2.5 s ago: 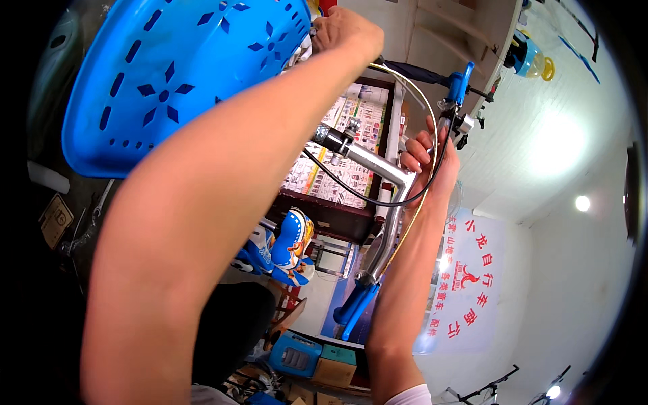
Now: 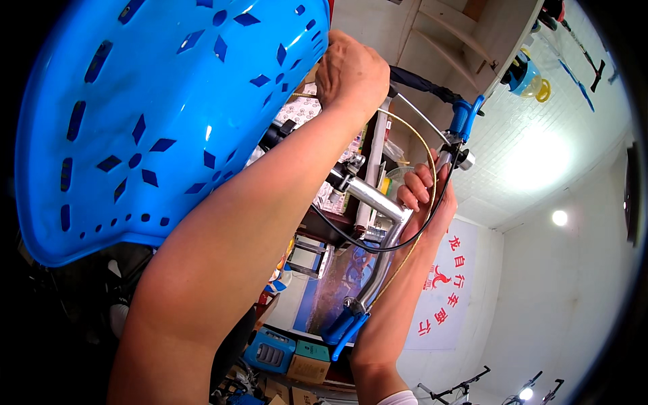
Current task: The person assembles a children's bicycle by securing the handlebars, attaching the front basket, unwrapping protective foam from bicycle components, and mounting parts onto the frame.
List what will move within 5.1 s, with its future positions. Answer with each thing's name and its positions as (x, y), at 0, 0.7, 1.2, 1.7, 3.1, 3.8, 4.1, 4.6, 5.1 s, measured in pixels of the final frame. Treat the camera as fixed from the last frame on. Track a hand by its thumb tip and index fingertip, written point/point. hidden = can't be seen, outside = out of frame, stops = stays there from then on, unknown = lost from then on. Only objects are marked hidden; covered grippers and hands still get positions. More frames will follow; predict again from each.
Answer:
blue and white children's bicycle: hidden (329, 181) (324, 177) (325, 175) (291, 189) (245, 236) (230, 240) (217, 219) (213, 217)
blue plastic lidded basket: (162, 116) (162, 116) (162, 116) (162, 116) (162, 116) (162, 116) (162, 116) (162, 116) outside
yellow and black screwdriver: (395, 94) (386, 87) (387, 83) (407, 86) (611, 142) (230, 364) (119, 262) (102, 308) (93, 349)
left hand: (361, 46)/(349, 49) (361, 58)/(349, 59) (371, 52)/(356, 47) (379, 52)/(356, 43) (444, 23)/outside (206, 336)/(216, 319) (117, 259)/(113, 237) (71, 236)/(67, 218) (75, 72)/(77, 32)

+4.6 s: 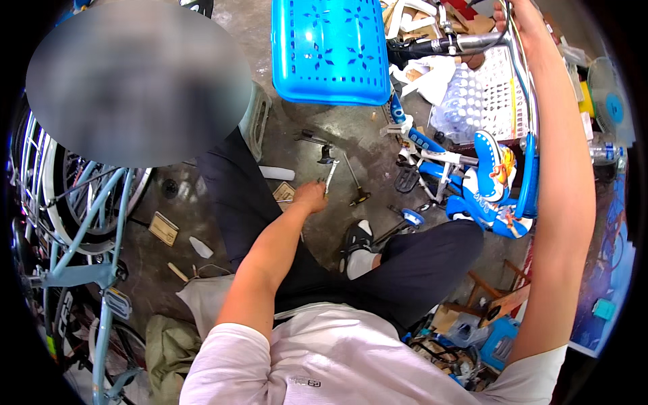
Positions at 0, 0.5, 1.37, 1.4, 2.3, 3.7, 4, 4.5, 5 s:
blue and white children's bicycle: (430, 144) (417, 139) (442, 158) (443, 159) (416, 133) (411, 133) (412, 132) (418, 143) (422, 153)
blue plastic lidded basket: (330, 43) (350, 6) (384, 35) (385, 36) (352, 16) (320, 35) (324, 37) (361, 63) (347, 77)
yellow and black screwdriver: (331, 205) (311, 236) (311, 236) (311, 236) (311, 236) (311, 236) (311, 236) hidden hidden
left hand: (324, 199)/(320, 190) (293, 77)/(282, 68) (460, 96)/(466, 70) (461, 96)/(467, 70) outside (279, 4)/(274, 5) (283, 8)/(277, 15) (325, 77)/(314, 83) (350, 128)/(344, 124)
right hand: outside/(498, 1) (507, 10)/(503, 17) (505, 7)/(496, 12) (505, 7)/(497, 11) (499, 1)/(485, 5) outside/(486, 0) outside/(486, 1) outside/(532, 1) (352, 97)/(348, 34)

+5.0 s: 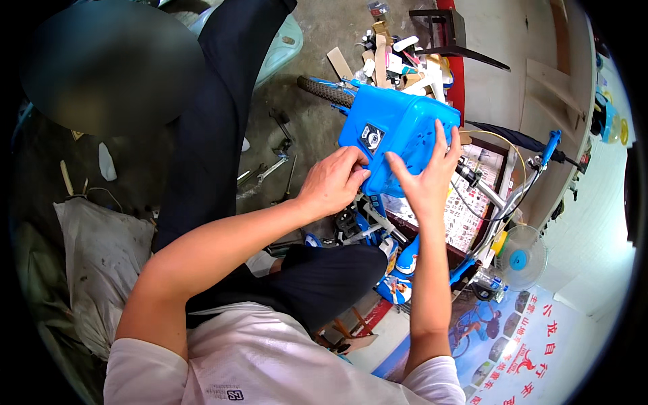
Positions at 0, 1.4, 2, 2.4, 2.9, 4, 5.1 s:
left hand: (365, 172)/(360, 163) (398, 114)/(402, 89) (376, 93)/(380, 75) (402, 116)/(407, 94) (396, 126)/(393, 89) (379, 92)/(376, 109) (387, 140)/(362, 80)
right hand: (391, 156)/(439, 122) (381, 162)/(426, 134) (387, 159)/(429, 134) (383, 160)/(427, 133) (383, 162)/(427, 134) (397, 154)/(423, 134) (381, 173)/(425, 152)

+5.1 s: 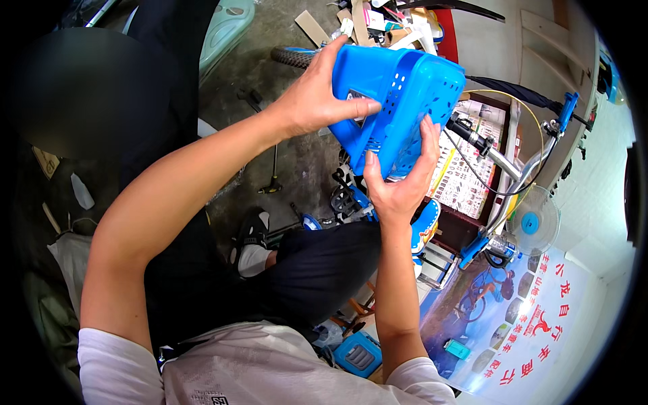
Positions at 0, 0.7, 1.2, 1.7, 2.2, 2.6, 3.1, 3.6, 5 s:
blue plastic lidded basket: (397, 106) (400, 108) (399, 103) (398, 102) (399, 100) (404, 97) (402, 95) (403, 106) (412, 106)
left hand: (375, 111)/(336, 41) (375, 133)/(341, 54) (362, 123)/(336, 51) (358, 122)/(344, 51) (369, 110)/(334, 65) (380, 126)/(347, 63) (381, 105)/(347, 60) (352, 80)/(335, 45) (365, 111)/(353, 114)
right hand: (373, 152)/(427, 122) (372, 150)/(429, 121) (360, 149)/(406, 115) (353, 142)/(400, 110) (364, 135)/(409, 107) (369, 133)/(416, 106) (372, 136)/(418, 108) (382, 167)/(363, 168) (371, 132)/(345, 132)

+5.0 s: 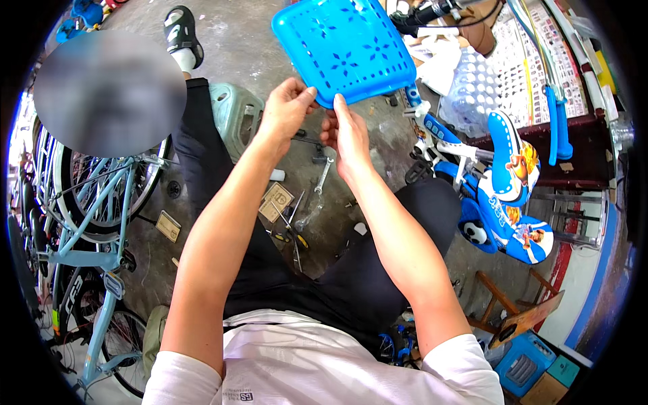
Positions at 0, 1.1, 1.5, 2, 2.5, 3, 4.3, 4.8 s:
left hand: (317, 87)/(313, 96) (295, 16)/(294, 24) (295, 17)/(298, 26) (298, 8)/(296, 15) (304, 17)/(299, 24) outside (338, 82)/(332, 86) (334, 76)/(326, 73)
right hand: (340, 96)/(328, 113) (339, 103)/(336, 111) (337, 103)/(335, 111) (333, 102)/(329, 110) (338, 113)/(335, 121) (333, 116)/(331, 127) (379, 97)/(355, 97) (379, 96)/(355, 99)

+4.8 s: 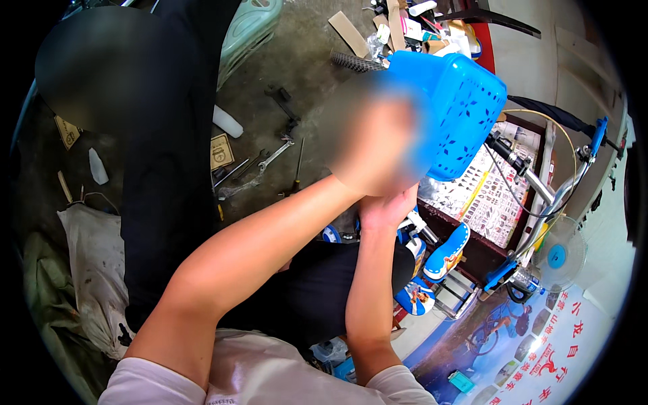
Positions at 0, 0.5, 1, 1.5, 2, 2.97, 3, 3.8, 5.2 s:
blue and white children's bicycle: (418, 218) (418, 218) (418, 218) (418, 218) (418, 218) (418, 218) (418, 218) (432, 217) (432, 160)
blue plastic lidded basket: (451, 113) (452, 114) (450, 116) (450, 113) (450, 117) (443, 114) (443, 112) (501, 120) (527, 62)
left hand: (421, 127)/(412, 112) (422, 129)/(414, 115) (425, 129)/(417, 117) (426, 118)/(414, 112) (443, 85)/(421, 63) (383, 91)/(367, 89) (370, 101)/(357, 99) (347, 237)/(344, 226) (591, 89)/(587, 74)
right hand: (425, 167)/(398, 141) (424, 172)/(402, 144) (430, 175)/(409, 144) (428, 173)/(404, 144) (426, 167)/(395, 160) (408, 167)/(379, 161) (407, 166)/(377, 163) (496, 276)/(499, 263) (430, 260)/(437, 258)

